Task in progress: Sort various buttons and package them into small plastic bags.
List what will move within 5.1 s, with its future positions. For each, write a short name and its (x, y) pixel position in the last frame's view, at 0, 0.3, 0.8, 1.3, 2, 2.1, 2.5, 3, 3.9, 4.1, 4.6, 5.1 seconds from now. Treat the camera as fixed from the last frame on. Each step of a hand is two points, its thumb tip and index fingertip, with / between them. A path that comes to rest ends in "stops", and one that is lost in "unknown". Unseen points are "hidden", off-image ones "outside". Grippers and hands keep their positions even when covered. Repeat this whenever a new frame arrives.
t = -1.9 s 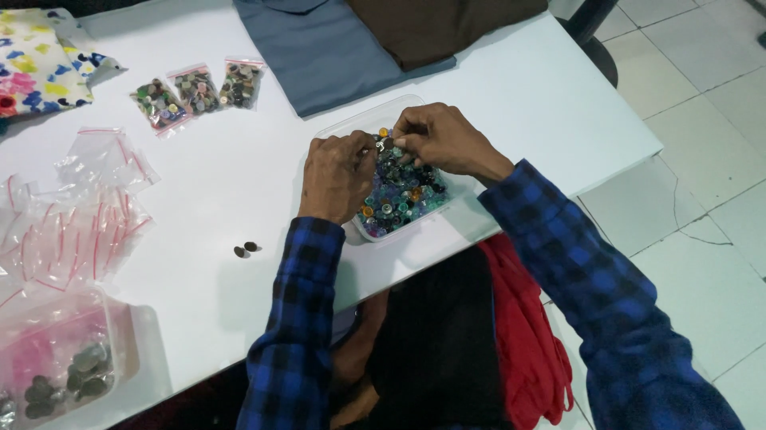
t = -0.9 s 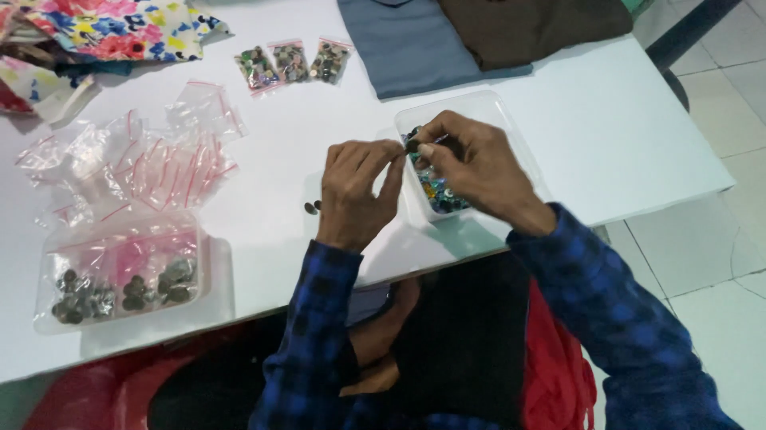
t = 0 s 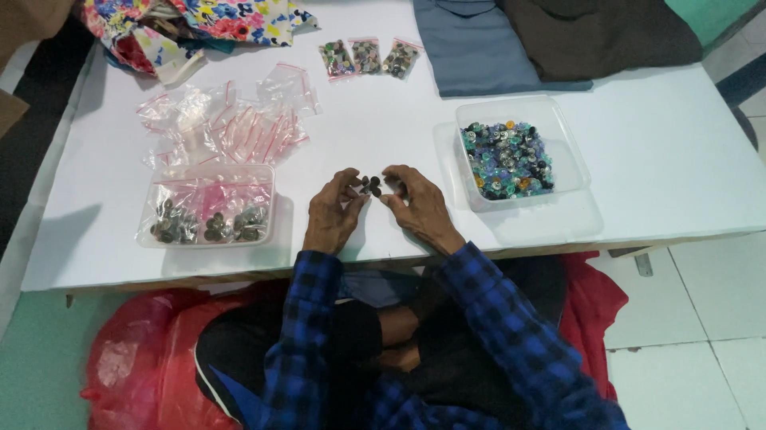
left hand: (367, 197)/(360, 173) (366, 197)/(358, 164) (367, 196)/(358, 165) (368, 199)/(359, 168) (366, 200)/(361, 168) (368, 202)/(362, 169) (360, 192)/(367, 167) (483, 160)/(496, 148) (477, 146)/(489, 134) (475, 148)/(485, 136) (475, 144)/(488, 132) (484, 134)/(492, 124)
right hand: (382, 195)/(385, 173) (377, 196)/(377, 171) (375, 196)/(377, 172) (376, 196)/(373, 176) (382, 192)/(381, 173) (382, 194)/(383, 171) (387, 191)/(394, 163) (534, 134)/(519, 127) (508, 145)/(488, 142) (523, 129)/(502, 128) (532, 119)/(519, 126) (512, 118)/(502, 117)

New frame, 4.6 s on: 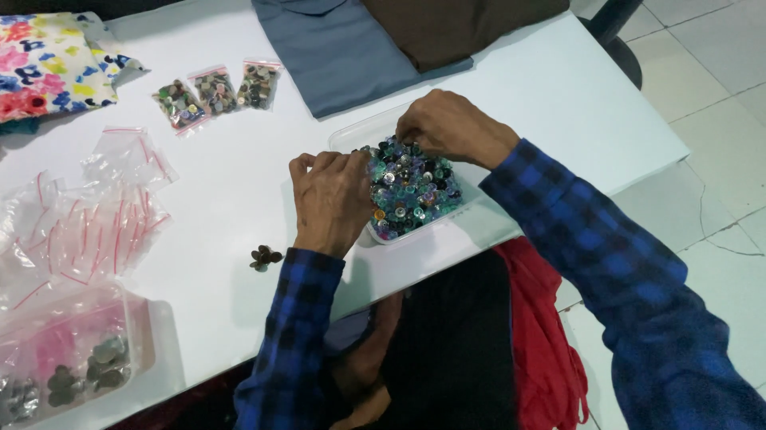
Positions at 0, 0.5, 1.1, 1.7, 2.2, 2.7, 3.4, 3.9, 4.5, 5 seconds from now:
left hand: (360, 177)/(369, 160) (368, 160)/(373, 147) (349, 161)/(365, 154) (360, 159)/(368, 152) stops
right hand: (413, 131)/(402, 141) (388, 140)/(378, 140) (416, 139)/(405, 136) (388, 141)/(387, 152) (392, 162)/(392, 152) (396, 146)/(392, 143) (392, 151)/(386, 154) (406, 160)/(401, 152) (399, 144)/(404, 145) (404, 144)/(402, 142)

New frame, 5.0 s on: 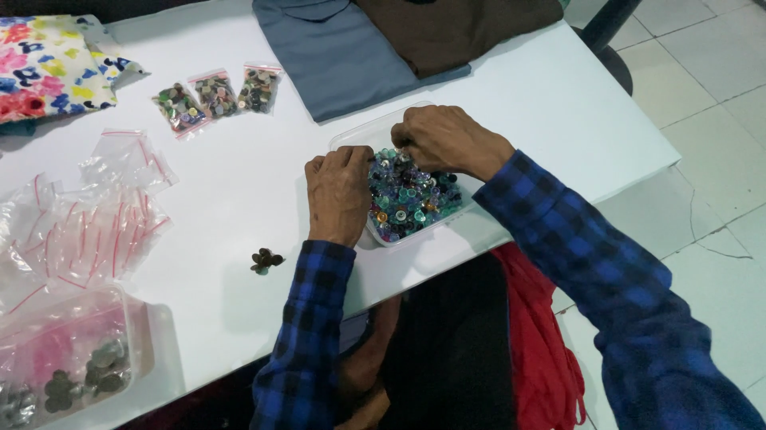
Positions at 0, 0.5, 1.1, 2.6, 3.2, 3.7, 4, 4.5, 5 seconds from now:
left hand: (364, 162)/(371, 158) (364, 162)/(371, 158) (364, 164)/(371, 157) (274, 285)/(264, 276) (270, 283)/(262, 271) (266, 284)/(261, 270) (267, 284)/(255, 274) (265, 281)/(248, 256) (269, 286)/(254, 269)
right hand: (406, 148)/(403, 145) (398, 160)/(397, 154) (399, 158)/(393, 158) (273, 292)/(264, 278) (269, 287)/(265, 275) (273, 281)/(267, 270) (278, 277)/(274, 260) (283, 270)/(270, 238) (268, 279)/(256, 253)

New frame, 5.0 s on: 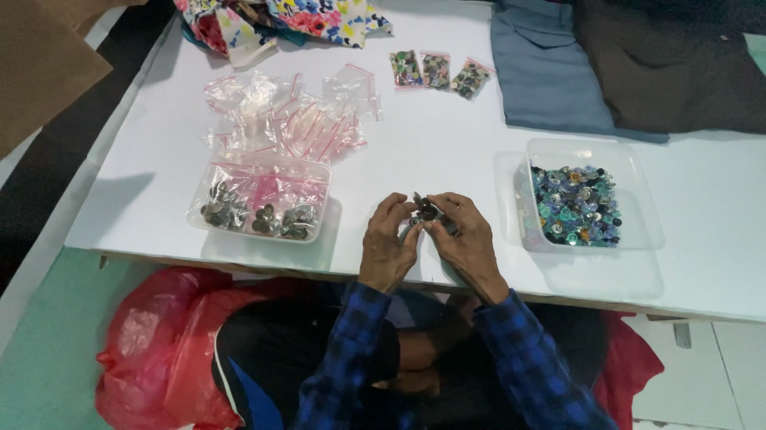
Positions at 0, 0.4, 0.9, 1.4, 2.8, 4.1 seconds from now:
small clear zip bag with red seal: hidden hidden hidden (354, 150) (440, 175) (435, 198)
left hand: (420, 227)/(418, 207) (383, 214)/(392, 197) (382, 216)/(360, 174) (370, 203)/(357, 170) (455, 185)/(447, 186) (428, 223)/(436, 212)
right hand: (425, 220)/(427, 196) (428, 213)/(434, 189) (358, 155)/(355, 139) (378, 153)/(367, 147) (443, 192)/(444, 190) (463, 204)/(440, 201)

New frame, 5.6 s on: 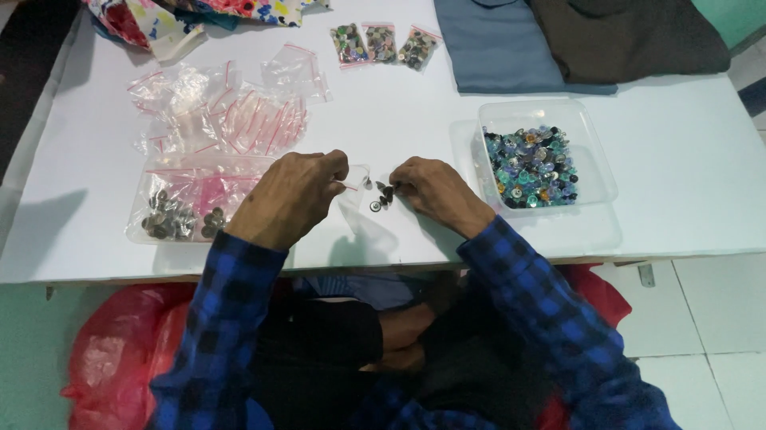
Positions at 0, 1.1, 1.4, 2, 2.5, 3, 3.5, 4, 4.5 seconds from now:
small clear zip bag with red seal: (352, 183) (350, 179) (333, 172) (335, 176) (336, 173) (347, 173) (342, 175) (341, 173) (345, 180)
bunch of dark brown buttons: (385, 193) (380, 195) (380, 195) (380, 195) (380, 195) (399, 178) (338, 183) stops
left hand: (337, 186)/(341, 178) (341, 181)/(341, 183) (315, 173)/(314, 173) (322, 177)/(321, 175) (322, 177)/(319, 174) (334, 178)/(332, 175) (328, 177)/(326, 174) (325, 176)/(326, 176) (333, 179)/(330, 178)
right hand: (399, 189)/(389, 183) (366, 164)/(353, 153) (383, 174)/(379, 162) (357, 156)/(347, 147) (394, 182)/(383, 171) (399, 174)/(390, 172) (383, 173)/(379, 156) (384, 199)/(381, 196) (348, 169)/(333, 161)

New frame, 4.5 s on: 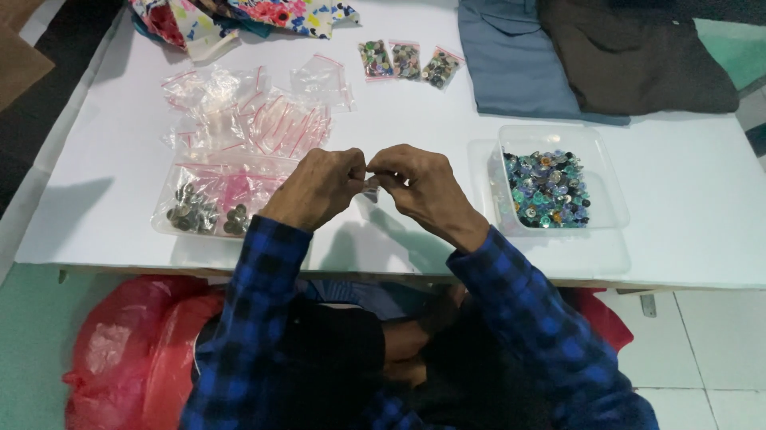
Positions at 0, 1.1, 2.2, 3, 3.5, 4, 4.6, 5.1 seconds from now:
small clear zip bag with red seal: (371, 188) (387, 177) (388, 176) (389, 166) (385, 172) (382, 172) (391, 177) (370, 181)
bunch of dark brown buttons: (371, 191) (392, 194) (391, 180) (384, 174) (383, 173) (380, 174) (387, 181) (363, 192)
left hand: (358, 185)/(355, 184) (395, 175)/(376, 150) (379, 182)/(375, 193) (387, 193)/(387, 182) (370, 189)/(371, 178) (372, 185)/(373, 179) (376, 180)/(368, 177) (355, 193)/(348, 190)
right hand: (376, 178)/(363, 169) (402, 160)/(395, 148) (395, 159)/(399, 146) (395, 159)/(406, 138) (397, 174)/(398, 171) (384, 178)/(386, 172) (404, 167)/(414, 166) (384, 156)/(393, 155)

